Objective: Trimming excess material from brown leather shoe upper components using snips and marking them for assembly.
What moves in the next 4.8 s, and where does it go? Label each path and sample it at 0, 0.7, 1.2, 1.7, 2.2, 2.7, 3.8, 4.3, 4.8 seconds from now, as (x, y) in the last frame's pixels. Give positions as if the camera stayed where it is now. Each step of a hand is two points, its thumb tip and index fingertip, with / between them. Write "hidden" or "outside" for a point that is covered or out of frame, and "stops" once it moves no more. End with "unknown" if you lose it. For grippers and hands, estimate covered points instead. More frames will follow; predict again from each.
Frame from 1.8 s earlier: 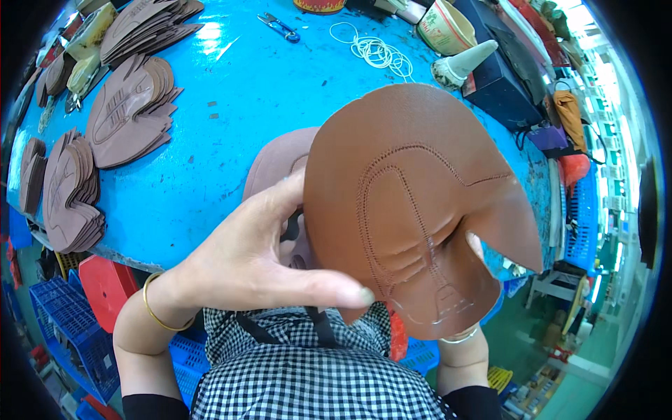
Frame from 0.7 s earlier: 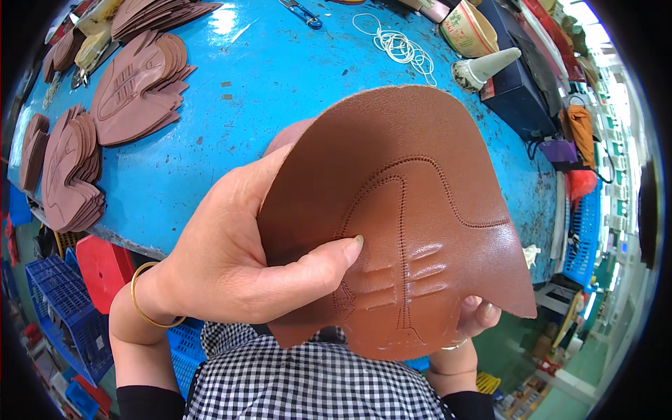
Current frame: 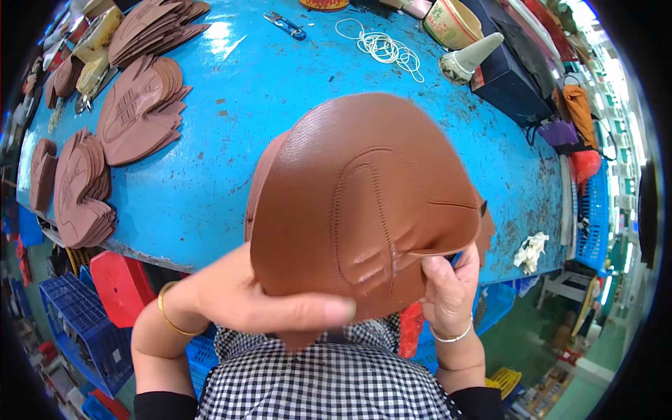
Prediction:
brown leather shoe upper: (362, 210) (354, 226) (357, 251) (374, 274) (370, 293) (319, 260) (166, 202) stops
brown leather shoe upper: (266, 173) (266, 173) (266, 173) (266, 173) (266, 173) (266, 173) (473, 231) (315, 266) (332, 266)
blue-handled thread snips: (454, 258) (461, 100) (461, 187) (499, 264) (498, 295) (479, 250) (494, 286) (452, 330) (452, 296)
left hand: (339, 310)/(355, 266) (325, 291)/(353, 269) (284, 322)/(323, 279) (313, 315)/(330, 307) (301, 340)/(334, 334) (257, 303)/(271, 274) (95, 252)/(65, 224) (288, 303)/(299, 242) (290, 296)/(305, 259)
right hand: (430, 250)/(438, 197) (439, 120)/(447, 82) (470, 182)/(421, 180) (446, 277)/(451, 249) (436, 301)/(461, 286) (448, 246)/(431, 248) (513, 259)/(497, 243) (396, 346)/(393, 290) (359, 361)/(349, 337)

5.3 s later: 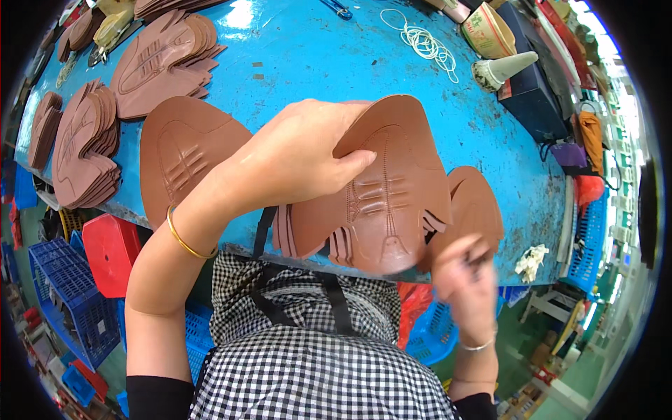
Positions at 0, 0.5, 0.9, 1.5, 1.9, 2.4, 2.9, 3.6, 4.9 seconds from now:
brown leather shoe upper: (378, 189) (357, 172) (403, 171) (364, 162) (369, 187) (410, 177) (358, 191) (349, 304) (278, 280)
blue-handled thread snips: (476, 260) (432, 146) hidden hidden hidden hidden (490, 198) hidden hidden
left hand: (370, 156)/(379, 116) (372, 176)/(368, 151) (398, 234)/(407, 177) (363, 257)/(377, 200) (366, 298)/(375, 235) (381, 257)/(365, 207) (309, 207)/(341, 166) (323, 358)/(314, 278) (204, 405)/(233, 409)
right hand: (448, 262)/(445, 248) (431, 159)/(422, 108) (499, 191)/(503, 165) (547, 218)/(528, 180) (530, 236)/(513, 205) (524, 214)/(511, 195) (473, 189)/(469, 187) (404, 319)/(408, 238) (346, 338)/(326, 262)

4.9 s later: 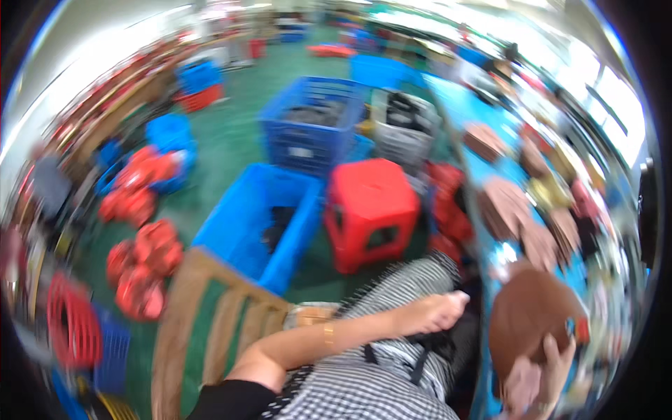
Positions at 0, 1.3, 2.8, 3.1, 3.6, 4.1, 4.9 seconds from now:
brown leather shoe upper: (533, 325) (539, 362) (529, 367) (528, 368) (550, 351) (542, 350) (528, 395)
blue-handled thread snips: hidden (522, 402) (524, 377) (528, 377) (522, 380) (516, 384) hidden
black tape strip: hidden (522, 366) (526, 364) (526, 363) (547, 345) hidden hidden
left hand: (459, 298)/(446, 319) (525, 376)/(524, 370) (525, 359)/(526, 357) (525, 360)/(527, 359) (547, 352)/(548, 353) (514, 384)/(517, 380) (510, 374)/(512, 374)
right hand: (549, 339)/(561, 324) (518, 384)/(517, 384) (524, 386)/(530, 382) (526, 380)/(532, 381) (521, 386)/(527, 376) (513, 387)/(522, 377) outside

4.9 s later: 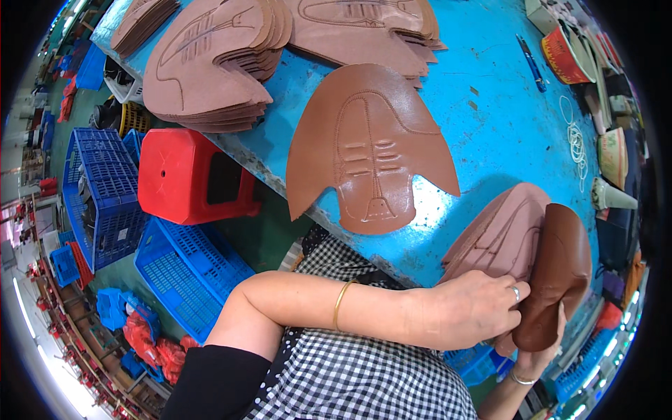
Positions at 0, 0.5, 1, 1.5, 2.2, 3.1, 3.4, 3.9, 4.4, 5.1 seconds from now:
brown leather shoe upper: (554, 275) (546, 312) (543, 317) (537, 301) (539, 311) (517, 308) (514, 293) (483, 299) (466, 283) (372, 142)
brown leather shoe upper: (509, 236) (509, 236) (509, 236) (509, 236) (509, 236) (509, 236) (509, 236) (509, 236) (509, 236) (501, 262)
blue-handled thread snips: hidden hidden (536, 351) (535, 350) (532, 349) (546, 316) (551, 302) (541, 328) (547, 323) (505, 336)
left hand: (493, 326)/(501, 317) (516, 333)/(522, 326) (516, 331)/(520, 328) (508, 321)/(522, 323) (510, 299)/(506, 275) (504, 342)/(510, 334) (504, 347)/(503, 342) (456, 353)/(471, 328) (445, 322)/(454, 287) (298, 111)/(266, 57)
right hand: (557, 314)/(558, 290) (538, 330)/(545, 303) (528, 343)/(541, 316) (530, 323)/(529, 310) (525, 347)/(525, 318) (587, 274)/(603, 258) (559, 297)/(571, 276) (524, 344)/(512, 292) (506, 313)/(517, 279) (496, 335)/(521, 298)

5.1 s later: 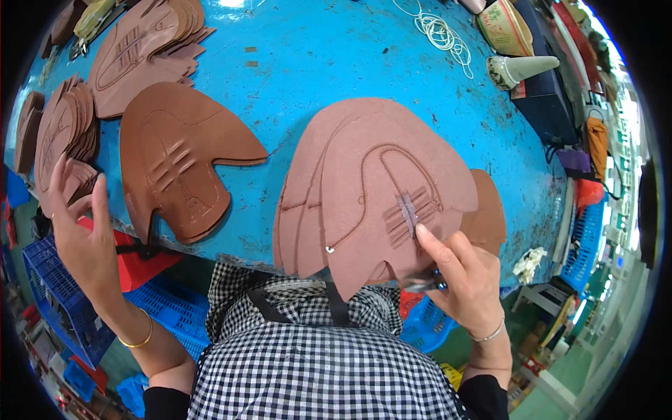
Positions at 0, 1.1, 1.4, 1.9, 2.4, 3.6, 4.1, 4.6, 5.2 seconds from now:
brown leather shoe upper: (394, 199) (351, 247) (357, 247) (485, 191) (403, 205) stops
blue-handled thread snips: (428, 282) (457, 332) (453, 331) (481, 307) hidden (364, 307) (380, 290) (383, 359) (491, 228)
black tape strip: hidden hidden hidden hidden hidden (284, 313) (302, 309) (343, 339) (406, 231)
left hand: (99, 179)/(69, 155) (337, 317)/(350, 232) (345, 313)/(360, 247) (334, 343)/(360, 321) (407, 319)/(440, 300) (255, 306)/(254, 287) (273, 318)/(286, 307) (330, 349)/(340, 342) (398, 237)/(397, 226)
right hand: (421, 283)/(424, 233) (398, 344)/(402, 331) (422, 341)/(433, 311) (455, 293)/(477, 279) (352, 325)/(368, 292) (309, 316)/(337, 302) (330, 310)/(324, 305) (372, 333)/(366, 315) (469, 233)/(476, 224)

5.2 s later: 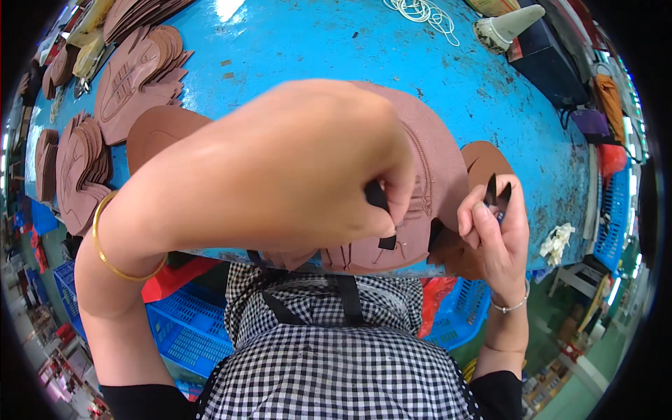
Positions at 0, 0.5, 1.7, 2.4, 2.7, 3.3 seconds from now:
brown leather shoe upper: (410, 189) (410, 189) (410, 189) (410, 189) (410, 189) (399, 157)
blue-handled thread snips: (496, 202) (464, 225) (442, 191) (429, 222) (430, 189) (463, 184)
black tape strip: (380, 210) (395, 205) (393, 181) (395, 170) (397, 168) (342, 12)
left hand: (371, 217)/(370, 205) (377, 192)/(374, 189) (379, 160)/(374, 147) (376, 159)/(379, 148) (381, 163)/(388, 153) (309, 24)/(322, 24)
right hand: (472, 210)/(478, 198) (449, 223)/(452, 220) (436, 200)/(450, 185) (427, 226)/(437, 200) (417, 196)/(438, 180) (452, 184)/(448, 158)

